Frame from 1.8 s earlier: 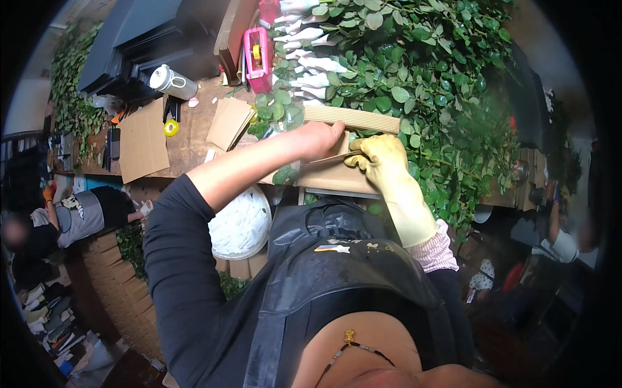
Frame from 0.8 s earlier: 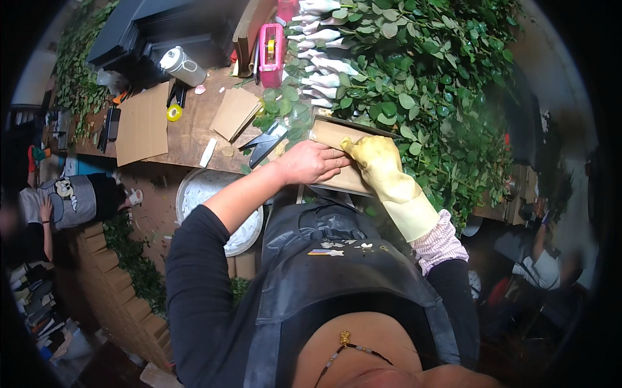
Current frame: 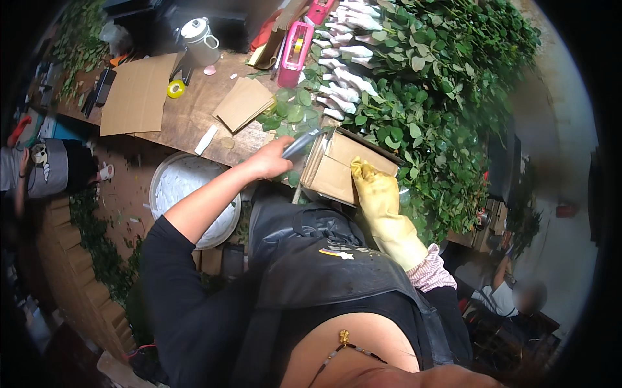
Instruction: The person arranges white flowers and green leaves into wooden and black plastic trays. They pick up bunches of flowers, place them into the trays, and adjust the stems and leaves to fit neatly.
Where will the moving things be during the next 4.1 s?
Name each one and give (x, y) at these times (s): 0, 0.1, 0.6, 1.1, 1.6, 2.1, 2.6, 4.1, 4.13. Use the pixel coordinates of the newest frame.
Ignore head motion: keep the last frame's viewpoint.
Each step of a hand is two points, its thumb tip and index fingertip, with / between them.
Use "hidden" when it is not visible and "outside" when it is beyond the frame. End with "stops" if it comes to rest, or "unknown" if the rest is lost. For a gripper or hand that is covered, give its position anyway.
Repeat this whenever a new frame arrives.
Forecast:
rose bouquet in brown cardboard wrap: (348, 169) (348, 169) (348, 169) (348, 168) (349, 167) (350, 168) (365, 172) (356, 173) (355, 170)
dark stapler: (299, 145) (310, 153) (313, 154) (300, 188) (293, 176) (313, 129) (310, 182) (394, 189) (385, 182)
left hand: (287, 164)/(291, 143) (289, 166)/(300, 144) (292, 169)/(295, 150) (288, 177)/(288, 171) (289, 154)/(292, 150) (303, 116)/(305, 114) (328, 206)/(307, 161) (362, 189)/(362, 159) (360, 186)/(356, 156)
right hand: (362, 175)/(358, 164) (362, 175)/(359, 165) (363, 174)/(360, 164) (367, 174)/(363, 165) (364, 174)/(361, 163) (365, 175)/(361, 162) (319, 231)/(340, 166) (389, 215)/(401, 192) (383, 210)/(397, 181)

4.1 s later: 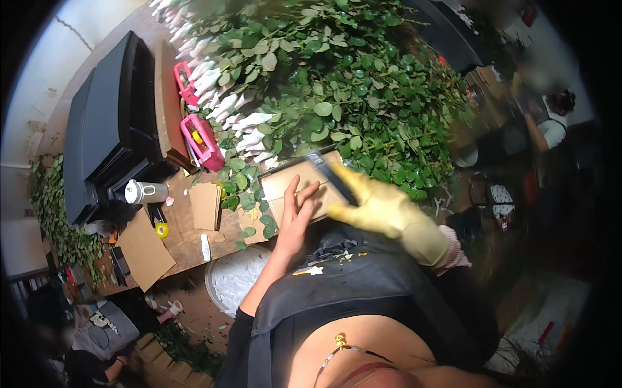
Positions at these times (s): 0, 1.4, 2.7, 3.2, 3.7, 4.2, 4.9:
dark stapler: (332, 177) (259, 205) stops
left hand: (312, 201)/(298, 176) (215, 165)/(215, 172) (225, 188)/(227, 198) (222, 159)/(225, 165) (270, 145)/(273, 139) (329, 138)/(328, 135) (235, 205)/(237, 205)
right hand: (340, 205)/(337, 169) (334, 188)/(325, 167) (225, 187)/(225, 191) (237, 214)/(239, 223) (316, 218)/(297, 238) (360, 213)/(352, 222) (327, 232)/(322, 222)

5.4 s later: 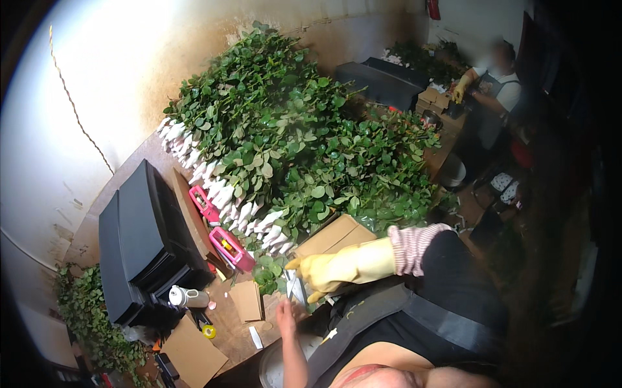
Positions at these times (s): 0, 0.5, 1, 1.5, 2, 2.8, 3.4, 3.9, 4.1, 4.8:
rose bouquet in brown cardboard wrap: (335, 242) (385, 225) (537, 246) (535, 270) (527, 272) (468, 327) (458, 316) (466, 312) (466, 312) hidden
left hand: (285, 299)/(290, 301) (304, 243)/(345, 219) (512, 209)/(523, 209) (520, 216)/(530, 231) (508, 219)/(515, 232) (370, 320)/(371, 301) (365, 327)/(368, 305) (437, 304)/(432, 298) (535, 228)/(541, 233) (408, 262)/(408, 251)
right hand: (309, 301)/(315, 288) (443, 232)/(432, 249) (528, 247)/(518, 231) (534, 273)/(540, 255) (513, 268)/(518, 246) (460, 341)/(454, 348) (442, 322)/(441, 327) (409, 327)/(408, 321) (430, 318)/(427, 313) (404, 239)/(395, 231)

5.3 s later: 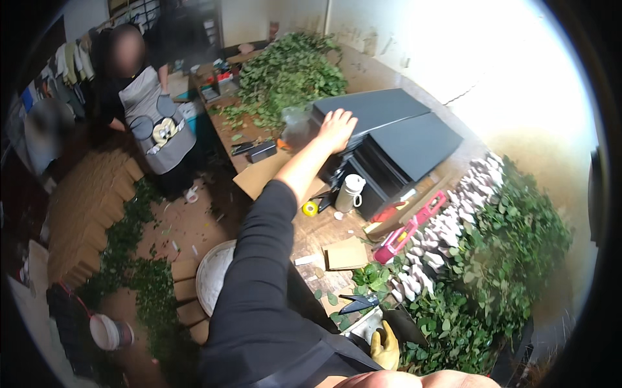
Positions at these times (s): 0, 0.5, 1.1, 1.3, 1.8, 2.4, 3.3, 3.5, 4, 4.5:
black corrugated wrapping sheet: (364, 107) (356, 109) (456, 264) (469, 324) (459, 335) (383, 340) (376, 335) (391, 334) (400, 333) (390, 329)
small brown cardboard divider: (345, 254) (345, 254) (345, 254) (345, 254) (345, 254) (345, 254) (345, 254) (345, 254) (340, 256) (335, 266)
left hand: (348, 138)/(356, 121) (349, 127)/(347, 124) (451, 360)/(465, 356) (459, 313)/(481, 311) (426, 343)/(403, 362) (359, 318)/(357, 313) (361, 343)/(381, 324) (363, 345)/(387, 327) (364, 341)/(384, 329) (358, 336)/(375, 326)
right hand: (376, 335)/(385, 325) (375, 338)/(381, 328) (453, 340)/(480, 322) (486, 377)/(506, 363) (498, 378)/(507, 367) (416, 324)/(418, 327) (395, 336)/(410, 314) (361, 354)/(368, 341) (352, 261)/(349, 251) (348, 278)/(350, 264)

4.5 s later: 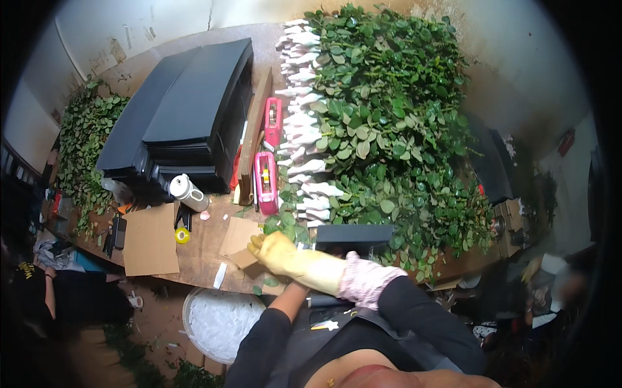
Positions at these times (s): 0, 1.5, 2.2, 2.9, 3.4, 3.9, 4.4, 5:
black corrugated wrapping sheet: (352, 247) (347, 265) (342, 269) (344, 265) (341, 265) (341, 265) (343, 262) (344, 261)
small brown cardboard divider: (247, 256) (329, 267) (329, 268) (329, 265) (327, 262) (326, 263) (332, 259) (332, 259)
rose stem with white bud sleeve: hidden hidden hidden (418, 199) (384, 287) (375, 285) stops
rose stem with white bud sleeve: hidden hidden hidden hidden hidden (418, 225) (382, 279) (383, 276)
left hand: (334, 278)/(338, 257) (322, 286)/(333, 270) (320, 287)/(331, 271) (322, 288)/(329, 264) (312, 287)/(322, 277) (313, 287)/(322, 278) (324, 290)/(333, 273) (327, 281)/(331, 274)
right hand: (268, 253)/(257, 240) (353, 306)/(351, 293) (415, 203)/(406, 194) (465, 235)/(460, 223) (412, 260)/(413, 254) (432, 223)/(425, 216) (408, 269)/(403, 262) (441, 201)/(436, 189)

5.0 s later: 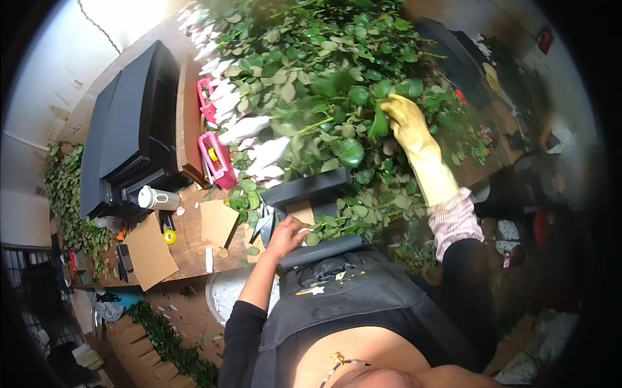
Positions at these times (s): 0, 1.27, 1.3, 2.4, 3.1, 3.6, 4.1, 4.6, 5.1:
rose stem with white bud sleeve: (328, 123) (343, 210) (344, 209) (336, 212) stops
rose stem with white bud sleeve: hidden hidden hidden (343, 198) (329, 207) (337, 205) (339, 201) hidden hidden
rose stem with white bud sleeve: hidden hidden hidden hidden (307, 131) (333, 101) (344, 193) (318, 200) (313, 203)
white mesh bud sleeve: hidden hidden hidden hidden hidden (262, 98) (300, 201) (296, 208) (256, 218)
left hand: (306, 234)/(307, 226) (307, 232)/(303, 213) (307, 233)/(302, 214) (304, 223)/(292, 205) (298, 227)/(290, 211) (303, 224)/(292, 207) (304, 220)/(296, 208) (307, 218)/(294, 205) (266, 214)/(267, 218)
right hand: (389, 116)/(378, 104) (388, 202)/(379, 191) (385, 197)/(379, 189) (383, 191)/(381, 188) (339, 128)/(335, 122) (394, 120)/(381, 107) (380, 185)/(370, 178) (311, 204)/(315, 197) (312, 208)/(314, 198)

